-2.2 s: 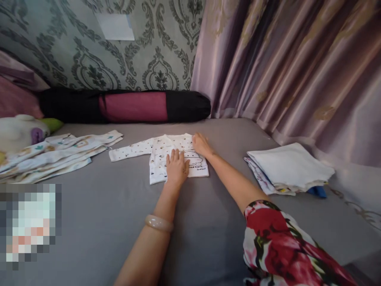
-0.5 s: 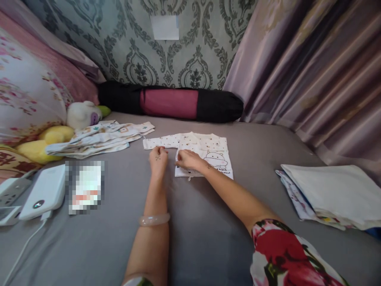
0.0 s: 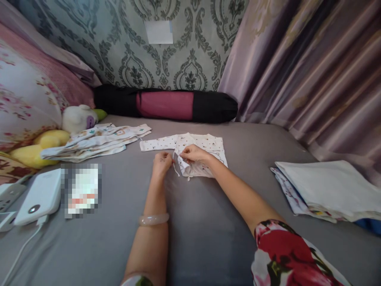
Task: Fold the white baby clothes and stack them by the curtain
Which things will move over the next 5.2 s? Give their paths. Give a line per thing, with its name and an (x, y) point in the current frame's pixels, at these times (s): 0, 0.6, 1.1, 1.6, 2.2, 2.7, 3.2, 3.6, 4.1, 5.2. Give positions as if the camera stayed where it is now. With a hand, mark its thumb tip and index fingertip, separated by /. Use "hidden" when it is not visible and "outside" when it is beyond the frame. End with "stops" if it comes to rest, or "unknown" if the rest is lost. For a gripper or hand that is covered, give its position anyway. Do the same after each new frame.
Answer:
left hand: (171, 155)/(172, 157) (166, 155)/(168, 156) (186, 149)/(189, 143) (176, 155)/(175, 154) (173, 157)/(173, 154) (179, 158)/(181, 153) unknown
right hand: (178, 156)/(182, 157) (179, 160)/(177, 159) (192, 149)/(186, 153) (201, 147)/(198, 147) (190, 148)/(191, 142) (152, 141)/(152, 139) (148, 137)/(149, 138) (189, 128)/(186, 126) (204, 141)/(203, 143) (185, 143)/(186, 138)

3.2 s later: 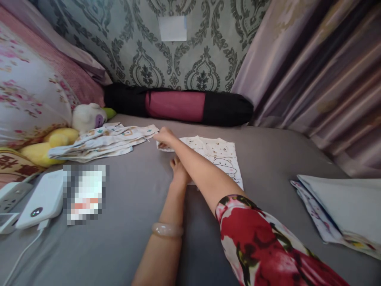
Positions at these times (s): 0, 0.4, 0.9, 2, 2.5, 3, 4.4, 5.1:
right hand: (156, 140)/(157, 140) (199, 132)/(197, 130) (214, 146)/(213, 148) (194, 147)/(195, 142) (181, 147)/(183, 139) (192, 145)/(191, 138) (219, 148)/(220, 141) (238, 155)/(238, 158)

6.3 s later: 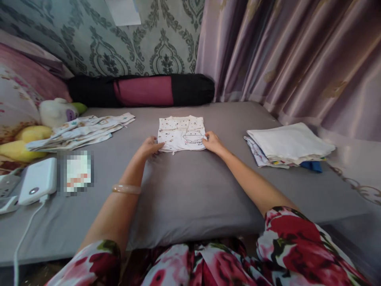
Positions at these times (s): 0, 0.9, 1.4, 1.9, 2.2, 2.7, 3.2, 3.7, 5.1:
white dotted baby shirt: (182, 134) (181, 128) (182, 125) stops
left hand: (164, 144)/(157, 139) (161, 138)/(161, 138) (162, 121)/(164, 122) (164, 119)/(165, 119) (164, 121)/(163, 120) (169, 116)/(166, 114) (179, 123)/(178, 120) (178, 122)/(176, 119) (170, 120)/(166, 118)
right hand: (202, 139)/(204, 136) (204, 135)/(202, 135) (202, 121)/(201, 119) (200, 117)/(201, 116) (202, 119)/(202, 117) (196, 113)/(195, 112) (181, 124)/(179, 119) (181, 122)/(181, 117) (192, 117)/(196, 114)

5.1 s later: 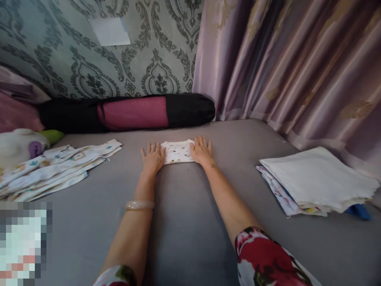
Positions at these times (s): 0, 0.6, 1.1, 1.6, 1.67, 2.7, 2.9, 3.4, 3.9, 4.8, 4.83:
left hand: (164, 149)/(160, 144) (164, 149)/(159, 146) (172, 151)/(167, 146) (175, 149)/(170, 144) (176, 150)/(173, 145) (165, 150)/(167, 147) (158, 148)/(160, 143) (149, 149)/(152, 146) (146, 151)/(149, 147) (142, 149)/(145, 143) (144, 148)/(147, 143)
right hand: (191, 144)/(195, 138) (193, 144)/(196, 138) (184, 147)/(188, 142) (182, 147)/(183, 141) (181, 148)/(182, 142) (175, 152)/(175, 146) (172, 151)/(173, 144) (164, 154)/(165, 146) (153, 155)/(156, 146) stops

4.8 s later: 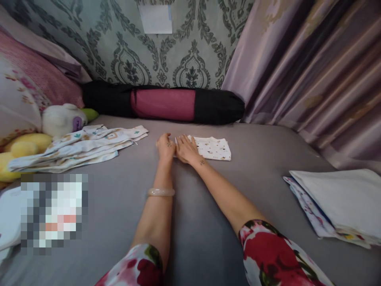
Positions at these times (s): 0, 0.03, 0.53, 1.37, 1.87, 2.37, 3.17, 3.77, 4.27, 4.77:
white dotted baby shirt: (202, 149) (203, 149) (202, 148) (201, 148) (201, 148) (201, 151) (205, 140) (202, 183) (202, 180) (200, 178)
left hand: (168, 139)/(170, 134) (169, 139)/(172, 134) (188, 146)/(192, 142) (198, 146)/(197, 143) (195, 146)/(190, 139) (186, 141)/(186, 138) (181, 135)/(183, 132) (169, 193)/(179, 190) (198, 178)/(199, 165) (199, 178)/(197, 165)
right hand: (176, 144)/(177, 137) (178, 144)/(179, 137) (191, 147)/(189, 140) (204, 144)/(205, 140) (213, 146)/(218, 141) (222, 145)/(218, 140) (235, 137)/(226, 132) (239, 196)/(226, 194) (203, 180)/(200, 164) (201, 182)/(199, 166)

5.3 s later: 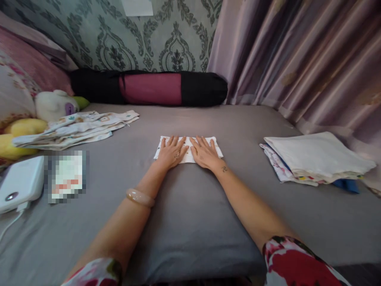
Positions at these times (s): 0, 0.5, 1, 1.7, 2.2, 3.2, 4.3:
left hand: (187, 148)/(185, 138) (180, 144)/(176, 136) (175, 143)/(170, 134) (185, 144)/(181, 134) (183, 143)/(182, 137) (151, 136)/(153, 129) (142, 128)/(151, 130)
right hand: (192, 148)/(191, 139) (198, 144)/(201, 135) (203, 141)/(208, 133) (192, 144)/(194, 135) (192, 146)/(195, 138) (167, 146)/(172, 137) (158, 143)/(164, 133)

